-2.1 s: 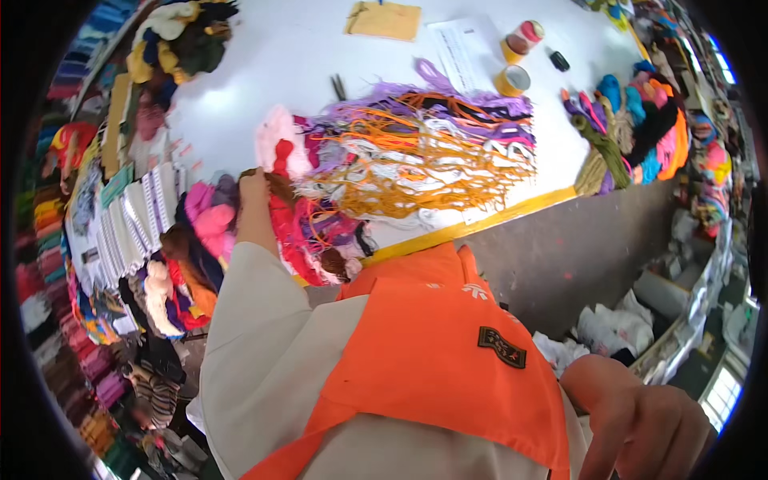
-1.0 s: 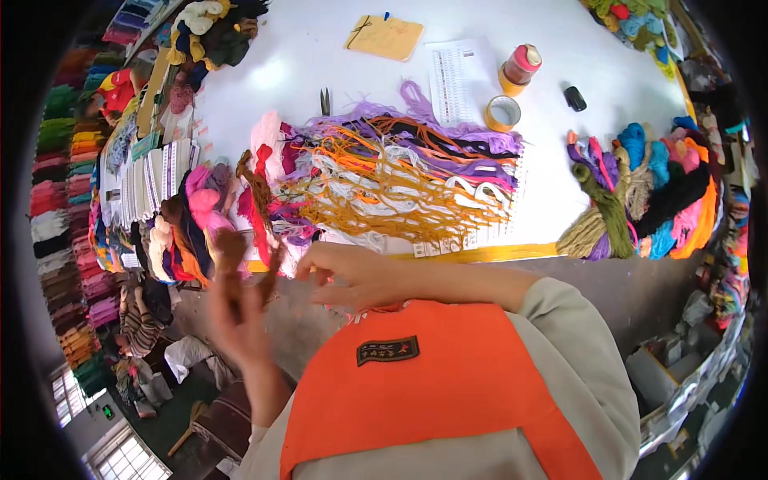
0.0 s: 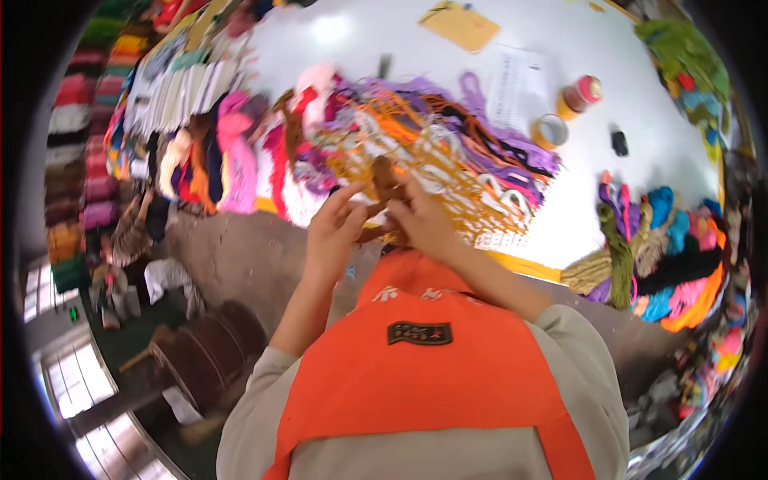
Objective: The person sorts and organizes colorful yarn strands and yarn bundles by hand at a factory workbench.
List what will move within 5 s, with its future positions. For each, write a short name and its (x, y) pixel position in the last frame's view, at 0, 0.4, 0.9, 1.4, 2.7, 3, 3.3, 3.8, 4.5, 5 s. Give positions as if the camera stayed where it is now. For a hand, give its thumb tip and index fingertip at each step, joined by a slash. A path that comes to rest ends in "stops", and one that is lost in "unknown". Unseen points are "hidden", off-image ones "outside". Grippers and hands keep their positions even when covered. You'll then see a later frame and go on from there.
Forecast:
brown yarn bundle: (384, 192) (350, 220) (274, 251) (293, 283) (335, 256) (319, 241) (310, 258) (309, 283) (305, 293) (300, 271)
left hand: (362, 210)/(362, 187) (290, 206)/(299, 197) (206, 256)/(211, 247) (257, 305)/(275, 312) (333, 268)/(354, 265) (317, 232)/(347, 227) (316, 256)/(340, 244) (308, 287)/(330, 279) (314, 301)/(332, 289) (303, 266)/(313, 271)
right hand: (389, 204)/(389, 185) (386, 236)/(389, 213) (374, 262)/(380, 258) (399, 199)/(402, 189) (449, 170)/(455, 162) (395, 221)/(395, 222) (336, 272)/(337, 266) (338, 290)/(338, 282) (326, 304)/(325, 296) (372, 306)/(371, 305)

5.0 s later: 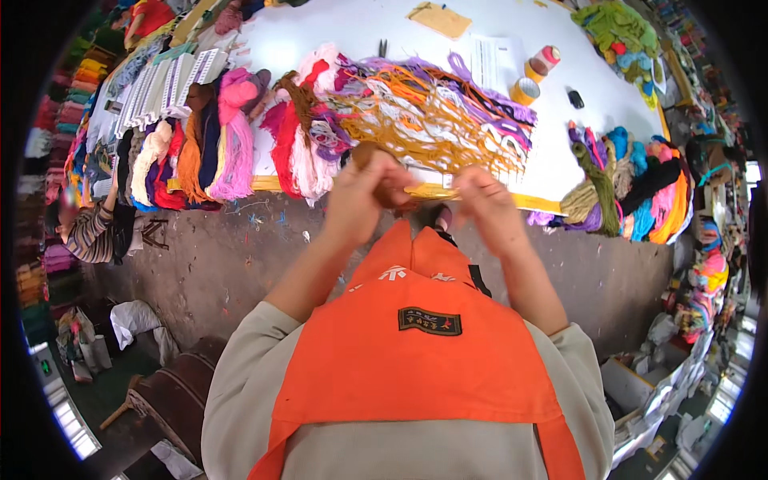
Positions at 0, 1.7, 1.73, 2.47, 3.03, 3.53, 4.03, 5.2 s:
brown yarn bundle: (374, 166) (428, 183) (428, 183) (390, 178) (373, 153) (391, 161) (404, 172) (342, 196)
single brown yarn strand: (434, 192) (447, 174) (447, 173) (421, 160) (427, 144) stops
left hand: (380, 157)/(390, 163) (442, 186)/(441, 193) (440, 185)/(439, 192) (380, 153)/(378, 158) (369, 130)/(390, 133) (392, 138)/(412, 141) (400, 142)/(427, 143) (398, 176)/(405, 178)
right hand: (461, 182)/(455, 189) (449, 183)/(450, 183) (449, 183)/(451, 183) (446, 190)/(450, 185) (452, 135)/(456, 122) (419, 158)/(416, 159) (435, 160)/(431, 161) (505, 193)/(502, 192)

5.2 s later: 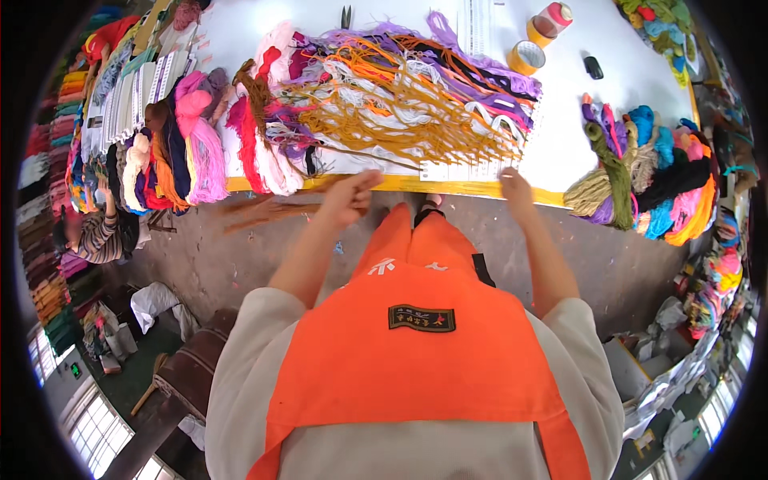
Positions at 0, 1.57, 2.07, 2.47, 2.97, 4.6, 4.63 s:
brown yarn bundle: (306, 202) (356, 176) (349, 168) (324, 190) (323, 207) (411, 175) (411, 174)
left hand: (367, 173)/(377, 173) (363, 153)/(360, 157) (339, 140)/(368, 136) (350, 176)/(382, 162) (338, 190)/(378, 188) (448, 174)/(448, 183) (449, 174)/(449, 182)
right hand: (503, 180)/(500, 178) (445, 185)/(451, 175) (424, 171)/(429, 165) (370, 190)/(371, 189) (381, 200)/(380, 205) (459, 172)/(461, 170) (459, 172)/(461, 170)

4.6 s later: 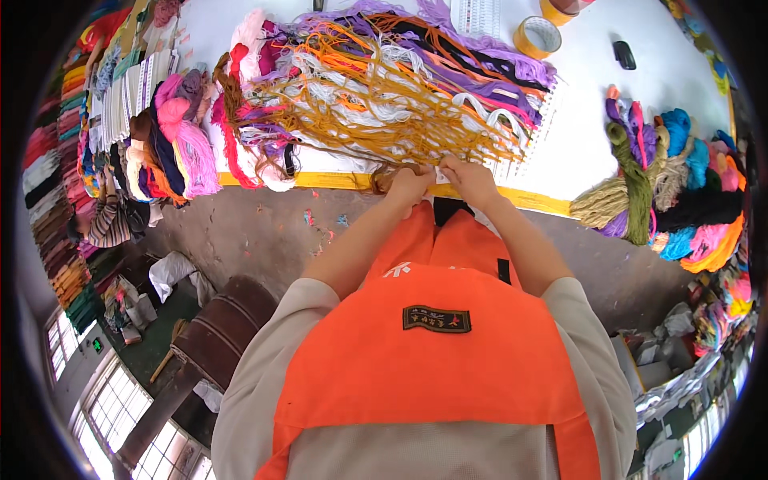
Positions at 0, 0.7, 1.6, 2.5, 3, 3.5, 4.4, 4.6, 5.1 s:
brown yarn bundle: (390, 174) (388, 175) (308, 173) (302, 230) (284, 207) (292, 209) (411, 164) (402, 161) (419, 165)
left hand: (432, 173)/(432, 182) (433, 173)/(432, 179) (266, 134)/(272, 144) (299, 215)/(344, 188) (222, 186)/(226, 195) (363, 179)/(375, 180) (444, 168)/(442, 172) (432, 165)/(432, 166) (461, 177)/(458, 185)
right hand: (444, 170)/(447, 167) (446, 171)/(450, 167) (442, 181)/(448, 172) (323, 228)/(325, 225) (552, 194)/(553, 206) (532, 196)/(532, 193) (456, 172)/(459, 170) stops

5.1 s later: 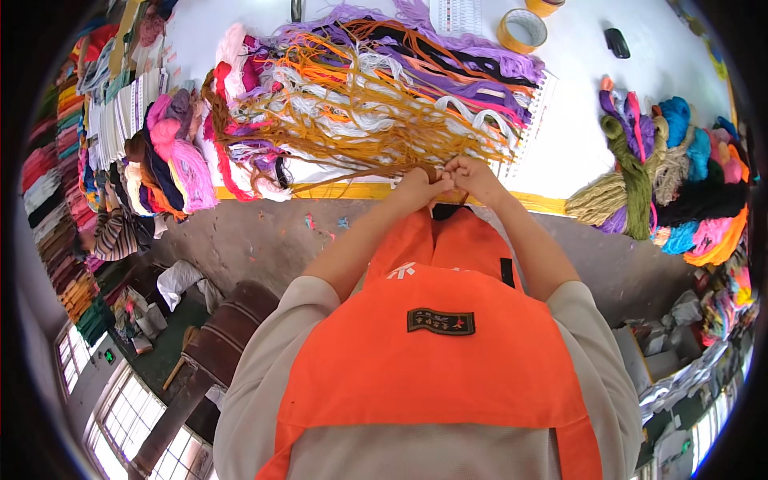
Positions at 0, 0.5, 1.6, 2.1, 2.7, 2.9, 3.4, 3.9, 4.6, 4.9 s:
brown yarn bundle: (408, 172) (371, 191) (288, 262) (292, 264) (300, 268) (311, 260) (346, 239) (344, 241) (317, 245) (259, 225)
left hand: (451, 181)/(448, 190) (370, 164)/(368, 174) (269, 243)/(306, 238) (269, 252)/(320, 250) (316, 281)/(340, 259) (327, 273)/(356, 251) (369, 253)/(399, 238) (376, 248)/(388, 229) (290, 227)/(297, 228) (200, 223)/(202, 222)
right hand: (449, 176)/(447, 174) (443, 188)/(454, 181) (316, 260)/(318, 259) (326, 266)/(327, 258) (340, 280)/(340, 273) (361, 268)/(359, 266) (400, 241)/(399, 234) (401, 245)/(393, 232) (583, 200)/(576, 201) (665, 238)/(667, 234)

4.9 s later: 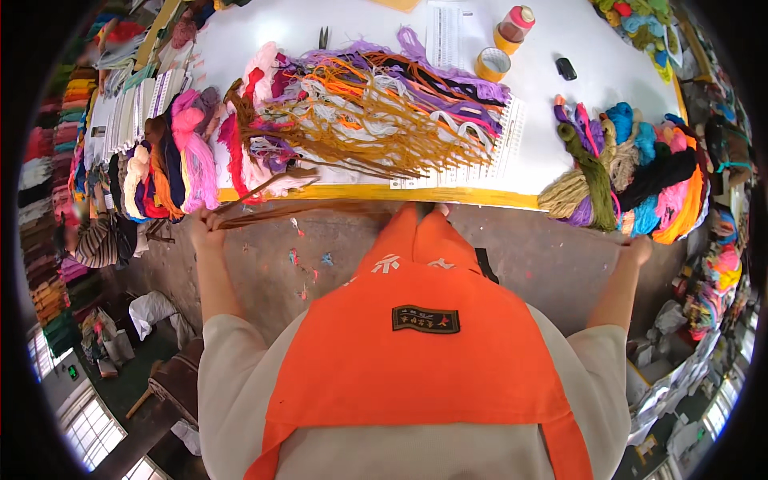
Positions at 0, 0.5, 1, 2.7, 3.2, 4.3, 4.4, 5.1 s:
brown yarn bundle: (270, 211) (399, 180) (411, 176) (229, 175) (256, 282) (266, 160) (328, 170) (362, 162)
left hand: (216, 197)/(218, 196) (437, 183)/(440, 185) (444, 181)/(443, 185) (197, 220)/(221, 218) (183, 438)/(183, 442) (276, 135)/(321, 129) (316, 121)/(368, 126) (363, 138)/(411, 135)
right hand: (638, 229)/(639, 225) (460, 177)/(461, 174) (453, 178)/(455, 177) (450, 183)/(452, 174) (462, 198)/(467, 183) (466, 188)/(473, 175) (458, 176)/(464, 167) (397, 162)/(395, 164)

